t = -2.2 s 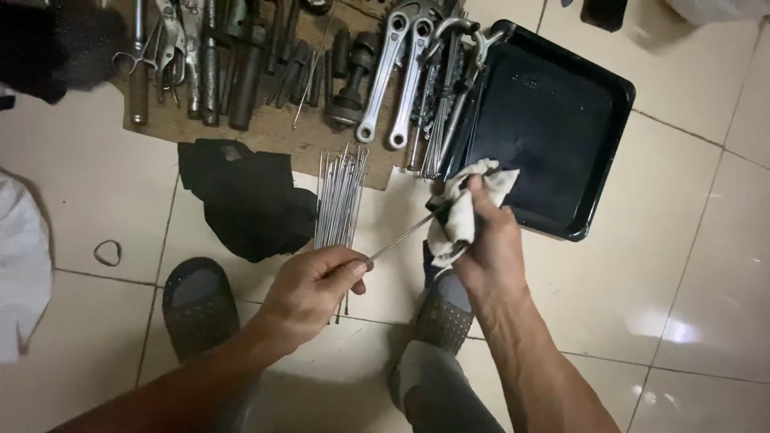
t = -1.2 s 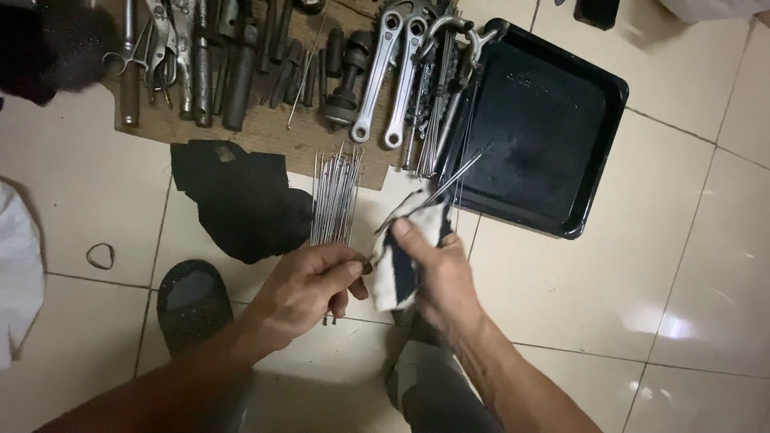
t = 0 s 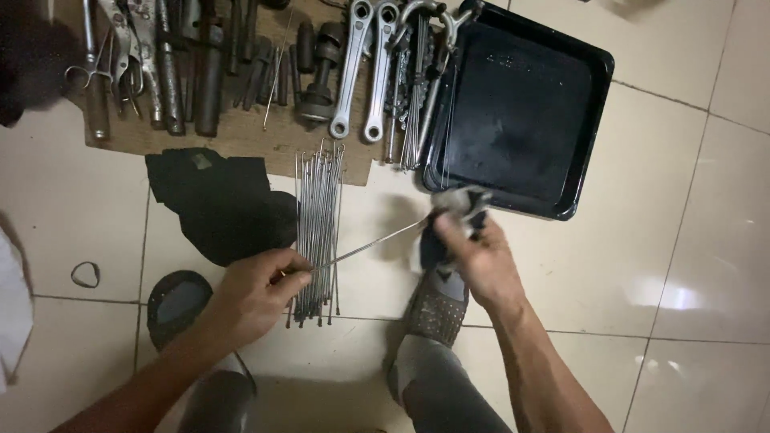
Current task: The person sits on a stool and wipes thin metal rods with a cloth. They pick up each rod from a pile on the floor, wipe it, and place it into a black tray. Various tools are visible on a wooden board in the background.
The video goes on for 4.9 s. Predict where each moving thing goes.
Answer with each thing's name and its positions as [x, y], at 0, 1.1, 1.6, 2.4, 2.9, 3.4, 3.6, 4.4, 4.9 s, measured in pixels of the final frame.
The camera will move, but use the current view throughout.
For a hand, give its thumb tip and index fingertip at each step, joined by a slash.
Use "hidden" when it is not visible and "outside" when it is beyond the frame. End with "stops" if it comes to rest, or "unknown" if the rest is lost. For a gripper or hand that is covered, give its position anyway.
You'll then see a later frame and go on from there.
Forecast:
black and white striped cloth: [448, 225] [374, 255] [378, 265] [378, 265] [369, 258] [385, 257] [397, 256] [394, 263] [367, 274]
pair of thin metal rods: [379, 242] [341, 251] [474, 156] [442, 151] hidden hidden hidden hidden hidden
pair of thin metal rods: hidden hidden hidden hidden hidden [297, 250] [301, 253] [298, 250] [349, 252]
left hand: [306, 277]/[311, 269] [307, 247]/[315, 239] [315, 276]/[307, 259] [304, 272]/[292, 274] [298, 276]/[294, 272] [306, 280]/[303, 274] [311, 283]/[309, 277] [305, 274]/[296, 273] [336, 287]/[331, 282]
right hand: [434, 217]/[435, 209] [367, 270]/[367, 270] [465, 178]/[463, 175] [430, 181]/[445, 175] [372, 274]/[372, 265] [380, 260]/[385, 242] [389, 242]/[383, 236] [394, 240]/[387, 236] [352, 261]/[350, 240]

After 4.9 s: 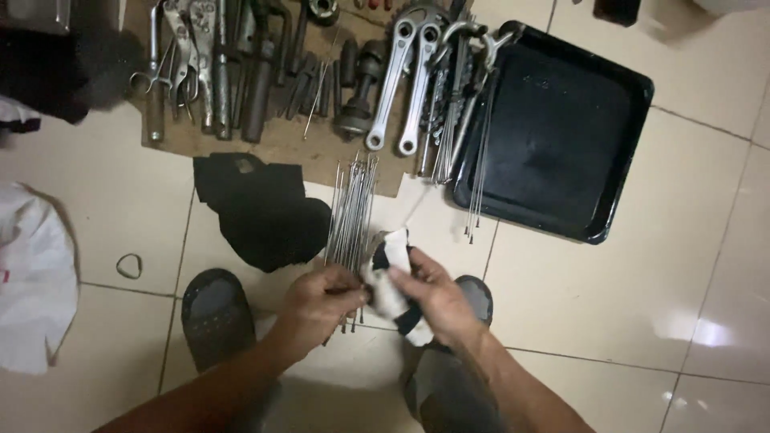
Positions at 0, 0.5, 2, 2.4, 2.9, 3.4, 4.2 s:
black and white striped cloth: [395, 285] [441, 232] [453, 236] [429, 246] [426, 258] [454, 236] [448, 242]
pair of thin metal rods: [380, 262] [401, 262] [415, 250] [416, 237] [414, 243] [406, 248] [407, 257]
left hand: [366, 295]/[360, 290] [379, 295]/[377, 300] [370, 294]/[373, 302] [376, 278]/[377, 287] [374, 277]/[376, 290] [363, 286]/[365, 294] [349, 296]/[349, 309]
right hand: [383, 271]/[381, 250] [438, 198]/[431, 208] [458, 196]/[458, 214] [428, 215]/[425, 218] [423, 226]/[421, 228] [460, 199]/[462, 208] [449, 214]/[453, 214]

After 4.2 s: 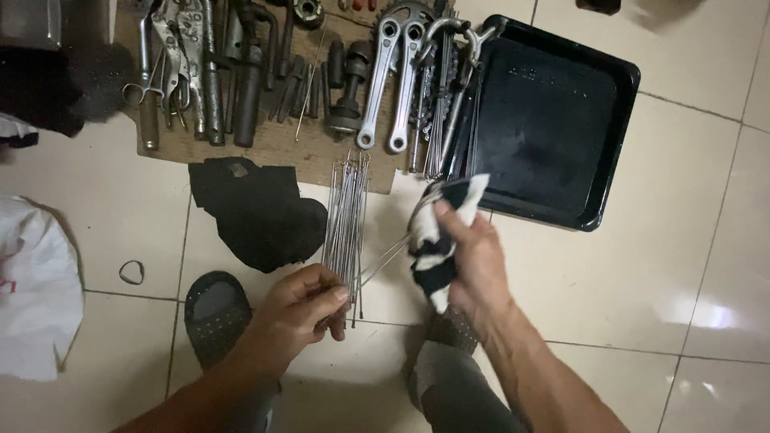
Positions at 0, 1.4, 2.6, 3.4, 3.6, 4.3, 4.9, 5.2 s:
black and white striped cloth: [438, 236] [423, 242] [430, 240] [378, 249] [381, 250] [463, 243] [449, 240] [438, 247]
pair of thin metal rods: [397, 251] [402, 247] [391, 256] [357, 268] [361, 270] [376, 215] [413, 245] [414, 245]
left hand: [343, 292]/[343, 304] [356, 281]/[355, 278] [361, 285]/[362, 289] [334, 285]/[346, 254] [316, 282]/[327, 280] [324, 261]/[326, 256] [367, 289]/[362, 289] [366, 285]/[365, 286]
right hand: [435, 208]/[439, 208] [409, 213]/[410, 217] [424, 200]/[421, 208] [396, 266]/[390, 268] [395, 254]/[395, 258] [458, 213]/[458, 219] [448, 203]/[450, 212] [436, 217]/[432, 216]

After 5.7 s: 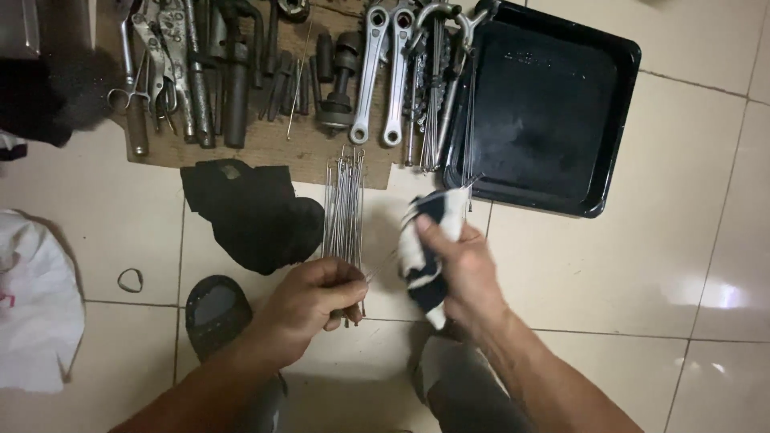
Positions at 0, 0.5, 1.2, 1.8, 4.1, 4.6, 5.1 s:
black and white striped cloth: [430, 250] [435, 251] [446, 247] [446, 246] [409, 241] stops
pair of thin metal rods: [411, 241] [401, 257] [406, 249] [403, 250] [389, 240] stops
left hand: [365, 287]/[363, 292] [363, 298]/[364, 292] [355, 295]/[363, 305] [358, 297]/[360, 299] [346, 282]/[354, 281] stops
right hand: [417, 224]/[420, 228] [424, 226]/[426, 233] [440, 210]/[447, 219] [440, 212]/[442, 217] [672, 414]/[665, 402] [607, 313]/[600, 296] unknown

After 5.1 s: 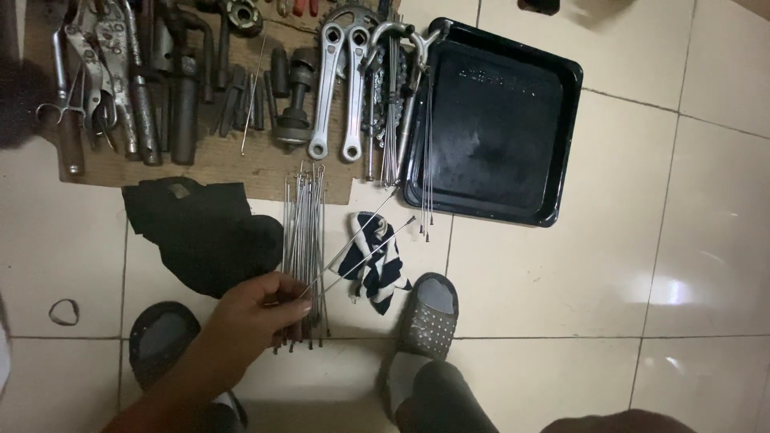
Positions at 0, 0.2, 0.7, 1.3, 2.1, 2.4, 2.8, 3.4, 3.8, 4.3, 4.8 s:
black and white striped cloth: [373, 260] [373, 260] [373, 260] [373, 260] [373, 260] [373, 260] [360, 257] [374, 288] [322, 300] [336, 271] [380, 231]
pair of thin metal rods: [349, 259] [350, 258] [365, 284] [447, 166] [433, 161] hidden hidden hidden hidden hidden hidden
pair of thin metal rods: hidden hidden hidden hidden hidden hidden hidden [278, 275] [323, 270] [336, 255] [345, 254]
left hand: [306, 305]/[314, 303] [307, 304]/[310, 308] [316, 306]/[327, 286] [305, 306]/[280, 315] [293, 299]/[287, 297] [291, 291]/[290, 295] [294, 287]/[283, 289] [280, 286]/[281, 278] [312, 293]/[321, 297] [309, 294]/[319, 295] [307, 301]/[315, 303]

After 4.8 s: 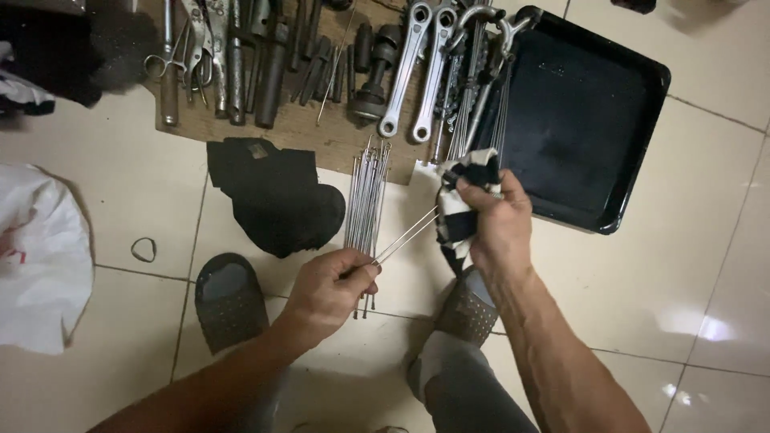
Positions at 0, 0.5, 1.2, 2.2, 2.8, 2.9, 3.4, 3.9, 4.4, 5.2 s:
black and white striped cloth: [463, 204] [459, 208] [480, 201] [403, 254] [403, 250] [431, 229] [431, 231] [421, 260] [438, 231] [386, 276]
pair of thin metal rods: [419, 225] [417, 225] [415, 223] [406, 229] [406, 224] [402, 231] [404, 238] [369, 229] [406, 238] [375, 284]
left hand: [375, 266]/[379, 269] [376, 269]/[376, 268] [358, 276]/[362, 274] [372, 267]/[380, 268] [367, 270]/[369, 266] [366, 272]/[367, 268] [365, 275]/[369, 279] [348, 261]/[350, 268] [381, 276]/[381, 277] [399, 221]/[398, 208]
right hand: [448, 184]/[465, 176] [437, 188]/[455, 180] [477, 167]/[489, 166] [397, 235]/[399, 221] [380, 238]/[390, 208] [411, 212]/[422, 184] [417, 218]/[429, 193] [409, 223]/[406, 227] [435, 194]/[434, 194] [370, 284]/[378, 251]

